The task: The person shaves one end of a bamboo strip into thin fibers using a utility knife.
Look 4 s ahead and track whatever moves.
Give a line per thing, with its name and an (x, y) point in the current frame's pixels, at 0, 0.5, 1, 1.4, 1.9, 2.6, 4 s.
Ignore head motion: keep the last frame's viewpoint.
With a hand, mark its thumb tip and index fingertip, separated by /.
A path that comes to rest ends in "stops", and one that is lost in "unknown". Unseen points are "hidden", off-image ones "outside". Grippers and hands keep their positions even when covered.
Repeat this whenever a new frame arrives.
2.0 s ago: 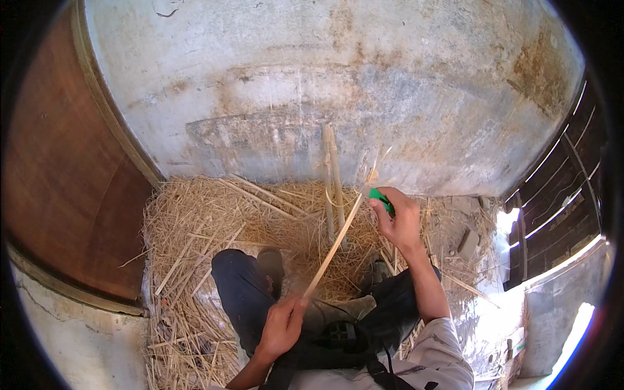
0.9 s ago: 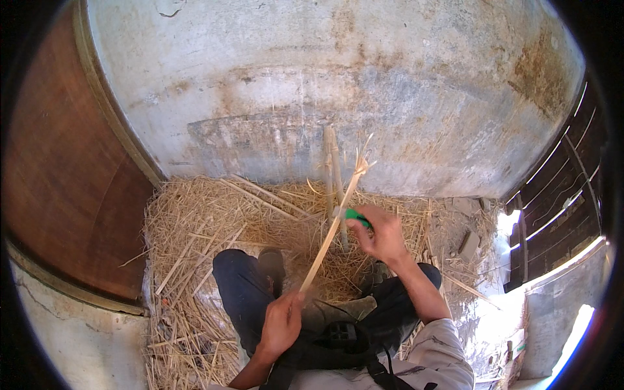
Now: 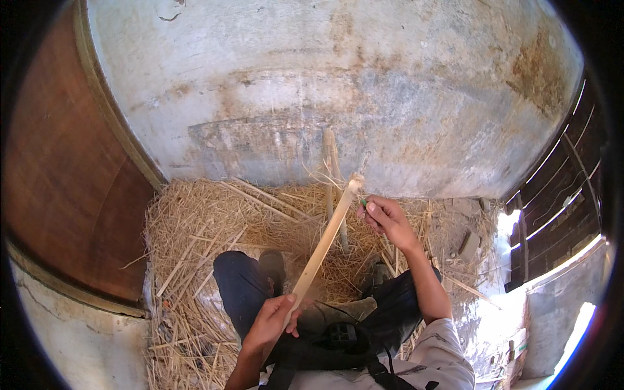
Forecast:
flat bamboo strip: (317, 259) (317, 248) (319, 240) (322, 233) (323, 235) (321, 256) (324, 257)
green utility knife: (365, 205) (349, 234) (336, 248) (337, 245) (342, 237) (370, 202) (376, 207)
left hand: (291, 295)/(308, 301) (296, 283)/(310, 287) (310, 285)/(304, 284) (307, 286)/(300, 289) (305, 288)/(296, 293) (301, 299)/(295, 295) (306, 301)/(296, 300)
right hand: (367, 205)/(358, 216) (340, 243)/(344, 229) (330, 257)/(333, 241) (330, 254)/(336, 239) (337, 244)/(342, 230) (366, 209)/(364, 209) (366, 212)/(369, 203)

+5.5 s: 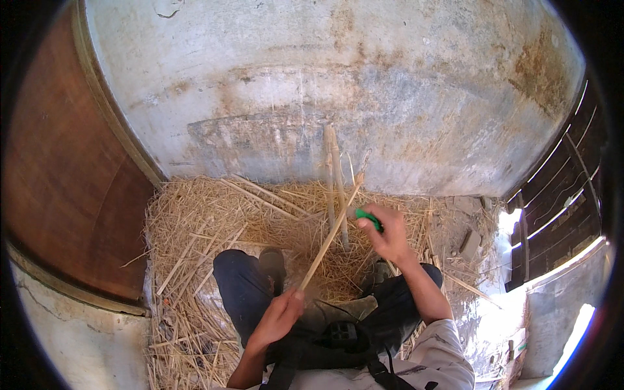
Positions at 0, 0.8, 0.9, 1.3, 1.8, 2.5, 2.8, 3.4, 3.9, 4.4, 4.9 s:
flat bamboo strip: (322, 253) (323, 234) (324, 231) (327, 232) (325, 259) (323, 239) (325, 239) (326, 257) (315, 247) (320, 252) (320, 257)
green utility knife: (367, 216) (337, 243) (341, 240) (346, 234) (380, 203) (342, 237) (349, 230) (380, 214) (361, 244) (379, 207) (398, 202)
left hand: (299, 292)/(299, 309) (305, 279)/(302, 284) (305, 280)/(302, 286) (307, 283)/(303, 287) (303, 302)/(302, 300) (304, 285)/(298, 291) (305, 288)/(298, 293) (305, 302)/(301, 299) (302, 288)/(290, 290) (305, 294)/(293, 291) (299, 294)/(292, 294)
right hand: (355, 223)/(358, 214) (330, 252)/(338, 237) (332, 248)/(341, 234) (341, 239)/(348, 225) (371, 207)/(373, 201) (335, 246)/(342, 231) (341, 237)/(348, 226) (381, 194)/(370, 218) (345, 252)/(342, 237) (368, 207)/(370, 196) (384, 200)/(378, 204)

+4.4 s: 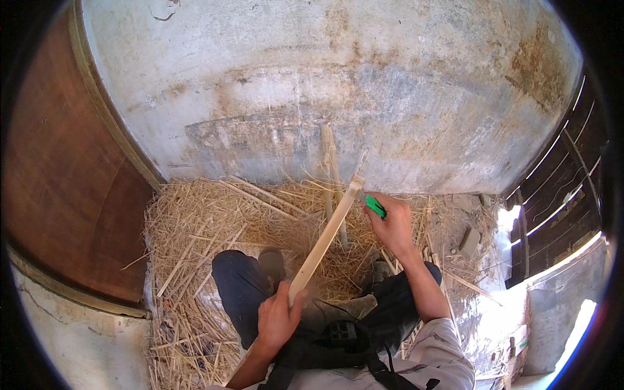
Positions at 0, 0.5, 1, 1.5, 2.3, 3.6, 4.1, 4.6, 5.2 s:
flat bamboo strip: (318, 252) (318, 256) (319, 261) (256, 243) (324, 231) (322, 258) (334, 242) (344, 214) (351, 199)
green utility knife: (375, 206) (394, 200) (404, 197) (432, 183) (347, 231) (382, 196) (393, 197) (374, 209) (401, 197)
left hand: (304, 293)/(291, 291) (297, 294)/(291, 294) (292, 298)/(291, 307) (254, 276)/(250, 281) (311, 279)/(299, 280) (309, 299)/(298, 298) (299, 303)/(292, 292) (313, 287)/(306, 272) (288, 286)/(281, 275)
right hand: (364, 206)/(366, 195) (380, 199)/(374, 203) (383, 200)/(383, 205) (414, 178)/(415, 171) (339, 241)/(347, 224) (372, 198)/(377, 189) (395, 180)/(379, 190) (352, 211)/(349, 211) (398, 180)/(385, 181)

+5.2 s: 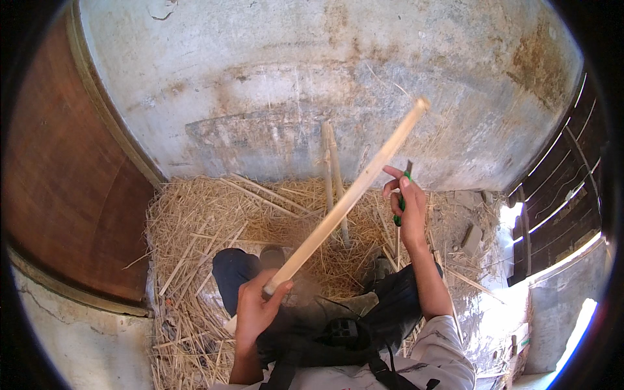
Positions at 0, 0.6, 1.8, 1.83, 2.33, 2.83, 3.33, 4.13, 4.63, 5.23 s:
flat bamboo strip: (352, 197) (351, 159) (354, 167) (355, 169) (357, 195) (357, 207) (326, 203) (338, 154) (348, 160) (348, 164)
green utility knife: (403, 195) (330, 253) (337, 240) (341, 237) (376, 200) (389, 189) (387, 216) (330, 246) (334, 238) (336, 236)
left hand: (289, 284)/(281, 273) (310, 276)/(304, 261) (307, 280)/(306, 268) (307, 281)/(306, 269) (306, 295)/(306, 283) (300, 306)/(301, 296) (292, 293)/(284, 283) (301, 275)/(304, 262) (301, 273)/(306, 261) (298, 278)/(305, 271)
right hand: (399, 177)/(387, 178) (323, 263)/(328, 243) (333, 249)/(341, 232) (333, 248)/(342, 231) (363, 210)/(368, 199) (383, 186)/(389, 179) (385, 220)/(391, 209) (323, 256)/(330, 238) (327, 247)/(335, 233) (328, 245)/(336, 229)

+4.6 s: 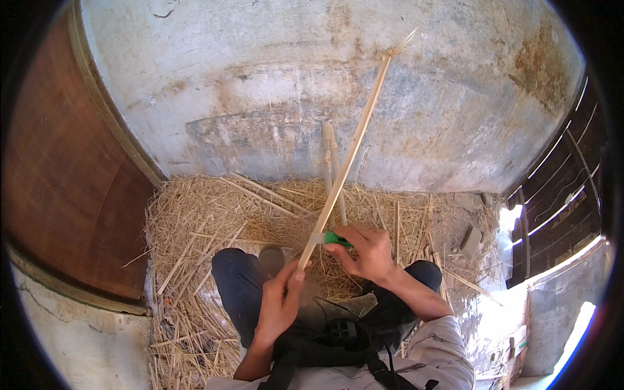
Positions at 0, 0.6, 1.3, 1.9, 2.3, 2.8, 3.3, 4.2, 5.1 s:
flat bamboo strip: (349, 161) (349, 165) (352, 180) (351, 196) (348, 207) (348, 238) (329, 204) (321, 217) (344, 187)
green utility knife: (334, 239) (336, 237) (357, 217) (373, 200) (380, 192) (419, 168) (391, 192) (376, 205) (338, 239)
left hand: (300, 274)/(305, 261) (298, 278)/(305, 271) (298, 286)/(305, 279) (294, 300)/(295, 290) (292, 308)/(292, 302) (289, 321)/(288, 314) (287, 293)/(282, 289) (286, 265)/(286, 251) (308, 272)/(312, 265)
right hand: (326, 248)/(335, 234) (328, 246)/(336, 230) (347, 222)/(354, 209) (363, 202)/(369, 194) (370, 193)/(376, 185) (408, 164)/(413, 163) (377, 193)/(377, 188) (357, 206)/(354, 202) (329, 248)/(337, 231)

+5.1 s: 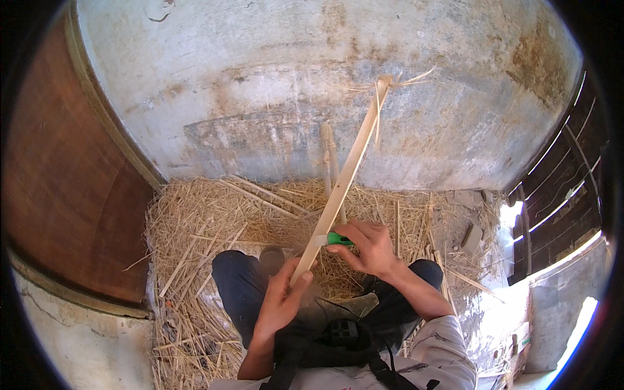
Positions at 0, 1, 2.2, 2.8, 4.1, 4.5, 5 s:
flat bamboo strip: (342, 187) (343, 192) (347, 240) (325, 198) (340, 197) (343, 216) (342, 239)
green utility knife: (337, 240) (348, 226) (407, 169) (350, 229) (356, 222) (381, 198) (403, 178)
left hand: (308, 273)/(312, 266) (307, 278)/(314, 270) (302, 315)/(309, 310) (298, 284)/(293, 277) (312, 284)/(303, 274) (309, 298)/(302, 288) (306, 312)/(300, 303)
right hand: (328, 249)/(336, 231) (341, 233)/(348, 220) (398, 168)/(402, 166) (342, 236)/(347, 221) (345, 229)/(353, 216) (368, 203)/(374, 193) (394, 178)/(397, 177)

